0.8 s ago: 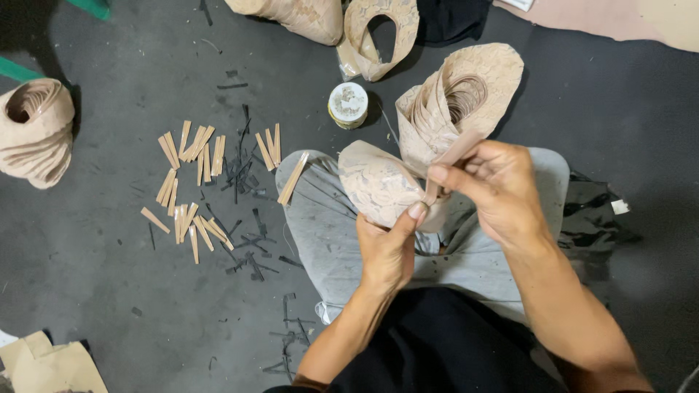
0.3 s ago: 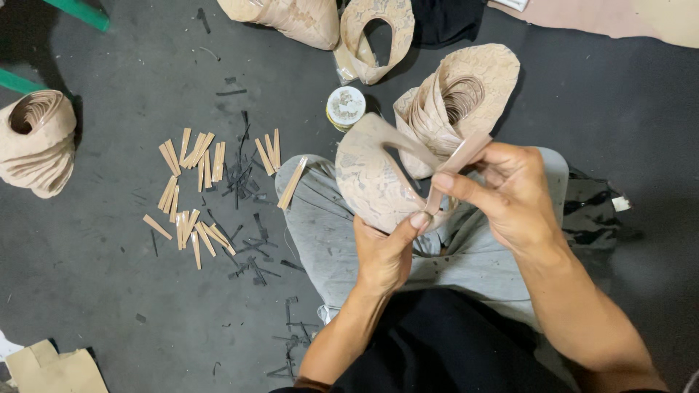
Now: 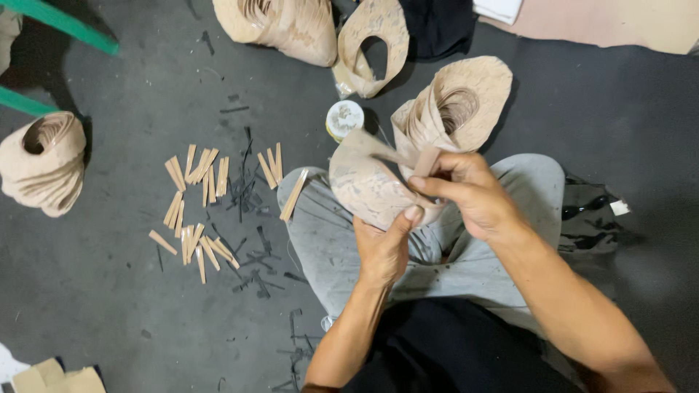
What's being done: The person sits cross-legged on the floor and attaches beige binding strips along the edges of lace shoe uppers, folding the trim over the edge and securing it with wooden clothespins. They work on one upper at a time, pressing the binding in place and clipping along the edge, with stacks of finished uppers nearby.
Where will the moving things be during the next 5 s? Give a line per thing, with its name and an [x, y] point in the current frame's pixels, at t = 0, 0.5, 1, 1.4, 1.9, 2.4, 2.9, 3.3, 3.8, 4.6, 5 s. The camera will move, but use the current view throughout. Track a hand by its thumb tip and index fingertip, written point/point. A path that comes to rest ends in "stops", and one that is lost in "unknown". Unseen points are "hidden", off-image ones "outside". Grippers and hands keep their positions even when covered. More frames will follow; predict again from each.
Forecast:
beige lace shoe upper: [377, 183] [362, 185] [358, 178] [343, 145] [312, 169] [394, 294] [455, 306] [489, 307] [499, 307] [465, 306] [432, 301]
beige binding strip: [424, 169] [427, 152] [418, 186] [419, 202] [404, 193] [415, 231] hidden hidden hidden hidden hidden
left hand: [414, 212]/[402, 188] [405, 204]/[392, 190] [410, 208]/[400, 194] [384, 218]/[407, 200] [398, 203]/[390, 176] [405, 215]/[399, 193] [410, 273]/[428, 226] [420, 268]/[433, 224] [409, 273]/[437, 225] [415, 260]/[425, 218] [400, 253]/[408, 215]
right hand: [417, 183]/[415, 183] [423, 202]/[426, 182] [424, 204]/[431, 191] [460, 235]/[458, 224] [477, 201]/[456, 191] [453, 233]/[443, 218] [458, 248]/[452, 240] [470, 241]/[466, 235] [474, 240]/[469, 228] [454, 243]/[452, 236] [445, 246]/[436, 231]

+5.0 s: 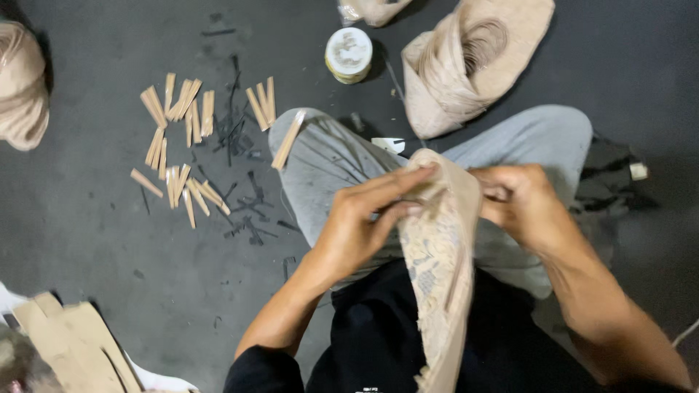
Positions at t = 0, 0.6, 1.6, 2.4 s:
beige lace shoe upper: [442, 262] [398, 268] [397, 271] [369, 261]
left hand: [413, 211]/[428, 169] [404, 207]/[409, 185] [408, 213]/[414, 183] [402, 226]/[406, 201]
right hand: [460, 203]/[451, 186] [438, 196]/[433, 189] [433, 198]/[420, 184] [429, 202]/[419, 184]

